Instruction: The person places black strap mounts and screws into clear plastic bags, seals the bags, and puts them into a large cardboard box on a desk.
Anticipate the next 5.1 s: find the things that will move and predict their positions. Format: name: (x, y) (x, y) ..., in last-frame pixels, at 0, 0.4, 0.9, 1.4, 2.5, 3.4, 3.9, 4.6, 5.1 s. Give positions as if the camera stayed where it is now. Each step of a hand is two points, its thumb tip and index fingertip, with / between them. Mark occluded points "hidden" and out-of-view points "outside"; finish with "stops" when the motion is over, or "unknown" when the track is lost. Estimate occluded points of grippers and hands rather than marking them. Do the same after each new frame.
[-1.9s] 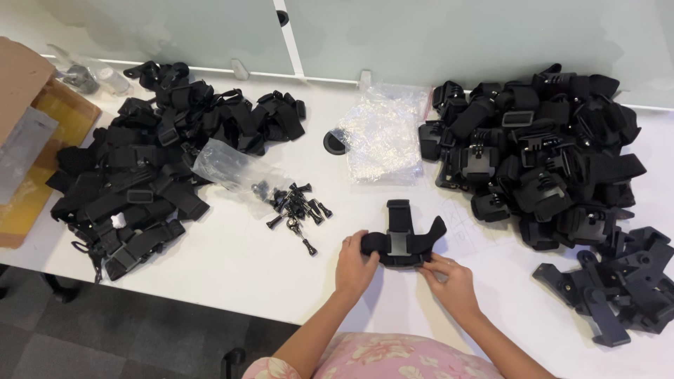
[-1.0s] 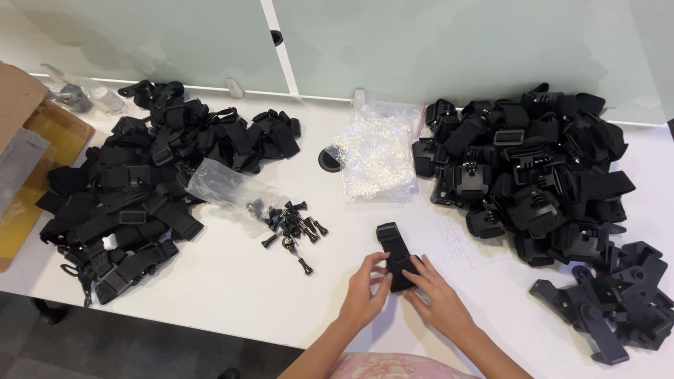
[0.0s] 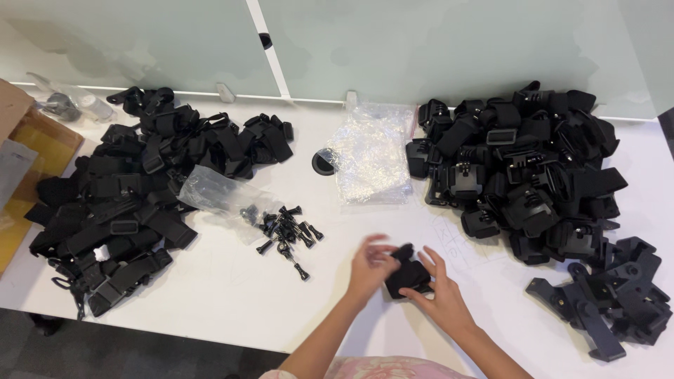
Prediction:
black head strap mount: (406, 277) (402, 276) (405, 276) (428, 263) (430, 250) stops
clear plastic zip bag: hidden hidden (362, 162) (405, 221) (385, 272) (408, 246) (418, 255) (400, 257) (382, 266)
left hand: (394, 263)/(386, 239) (367, 245)/(374, 228) (366, 203)/(370, 195) (371, 238)/(381, 232) (356, 236)/(339, 223) (398, 246)/(394, 240) (403, 249)/(403, 237) (377, 263)/(392, 246) (352, 256)/(372, 237)
right hand: (404, 290)/(424, 245) (397, 293)/(403, 266) (401, 292)/(409, 267) (421, 273)/(435, 251) (408, 264)/(414, 256) (409, 258)/(416, 254) (416, 252)/(419, 247) (429, 248)/(415, 240) (447, 244)/(462, 230)

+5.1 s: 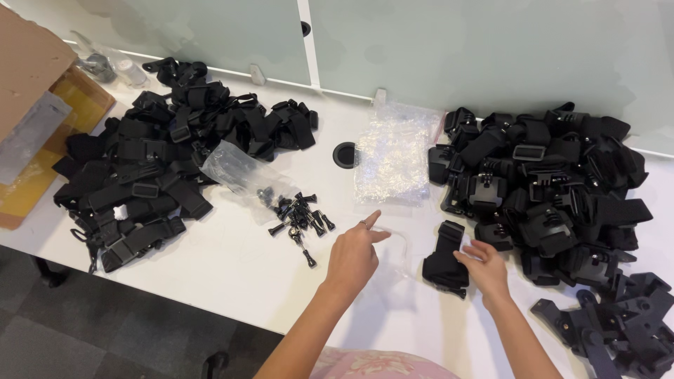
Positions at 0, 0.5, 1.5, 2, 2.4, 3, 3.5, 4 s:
black head strap mount: (445, 263) (439, 267) (451, 284) (448, 283) (451, 281) (458, 292) (465, 302) (485, 253)
clear plastic zip bag: (392, 263) (392, 266) (386, 269) (385, 269) (387, 260) (377, 258) (376, 256) (418, 264)
left hand: (362, 250)/(385, 234) (361, 252)/(378, 232) (356, 255)/(372, 236) (358, 253)/(372, 234) (358, 245)/(371, 225) (349, 241)/(363, 219) (347, 242)/(360, 220) (390, 260)/(409, 234)
right hand: (456, 252)/(472, 241) (452, 255)/(446, 241) (453, 280)/(449, 271) (436, 281)/(454, 277) (435, 280)/(449, 278) (442, 289)/(448, 273) (434, 321)/(456, 282) (480, 229)/(480, 222)

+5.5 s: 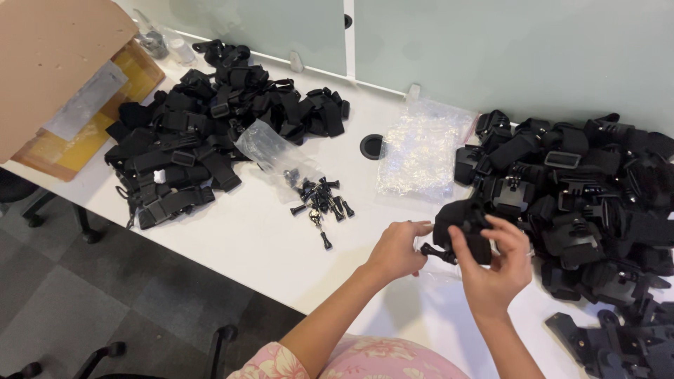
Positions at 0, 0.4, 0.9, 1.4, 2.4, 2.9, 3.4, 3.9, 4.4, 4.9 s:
black head strap mount: (461, 232) (443, 258) (445, 269) (447, 258) (434, 251) (433, 254) (419, 264) stops
clear plastic zip bag: (437, 263) (419, 267) (433, 280) (433, 274) (437, 255) (437, 258) (425, 271) stops
left hand: (417, 257)/(436, 231) (424, 258)/(432, 223) (425, 267)/(436, 254) (432, 262)/(444, 227) (417, 244)/(423, 235) (415, 242)/(419, 238) (404, 251)/(406, 245) (395, 259)/(397, 252) (398, 254)/(396, 223) (398, 250)/(391, 224)
right hand: (455, 232)/(486, 233) (432, 262)/(450, 253) (433, 268)/(448, 265) (463, 263)/(470, 232) (467, 256)/(475, 252) (473, 278)/(453, 262) (464, 299)/(453, 283) (470, 275)/(472, 255) (466, 270)/(477, 252) (465, 273)/(464, 262)

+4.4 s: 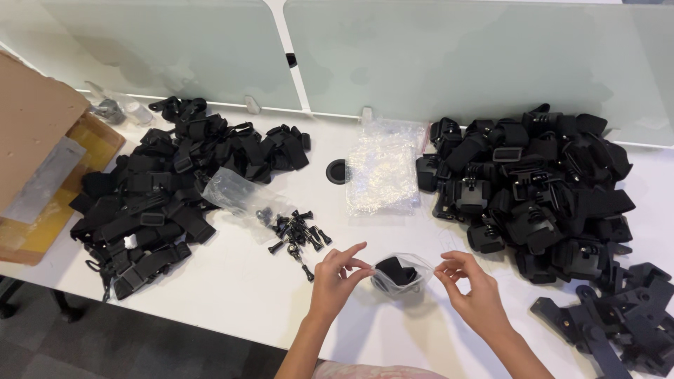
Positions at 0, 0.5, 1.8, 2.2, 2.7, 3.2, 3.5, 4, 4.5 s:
black head strap mount: (396, 273) (395, 274) (385, 275) (382, 276) (375, 275) (386, 262) (365, 268) (329, 262) (303, 254)
clear plastic zip bag: (400, 278) (399, 280) (386, 276) (383, 276) (377, 275) (384, 261) (364, 268) (329, 262) (303, 253)
left hand: (373, 273)/(366, 243) (372, 269)/(360, 245) (369, 270)/(365, 266) (368, 270)/(368, 265) (370, 263)/(368, 259) (377, 259)/(376, 248) (366, 259)/(364, 248) (328, 248)/(328, 246) (295, 243)/(290, 244)
right hand: (439, 275)/(445, 256) (440, 278)/(437, 267) (408, 272)/(410, 268) (401, 277)/(404, 265) (395, 274)/(399, 270) (397, 257)/(398, 250) (380, 259)/(379, 254) (347, 252)/(347, 242) (320, 246)/(323, 239)

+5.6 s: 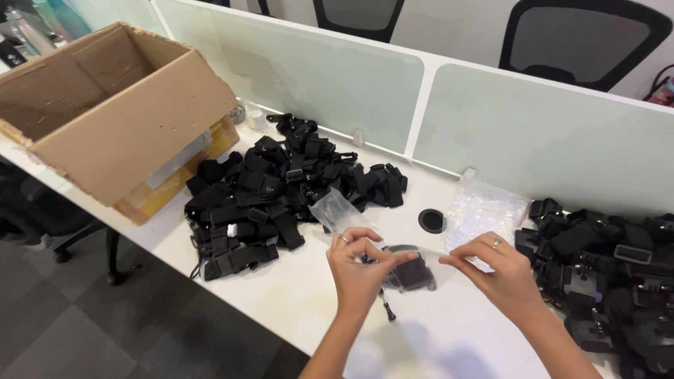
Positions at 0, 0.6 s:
black head strap mount: (410, 271) (426, 271)
clear plastic zip bag: (410, 268) (429, 271)
left hand: (413, 256)/(389, 263) (433, 284)/(435, 254)

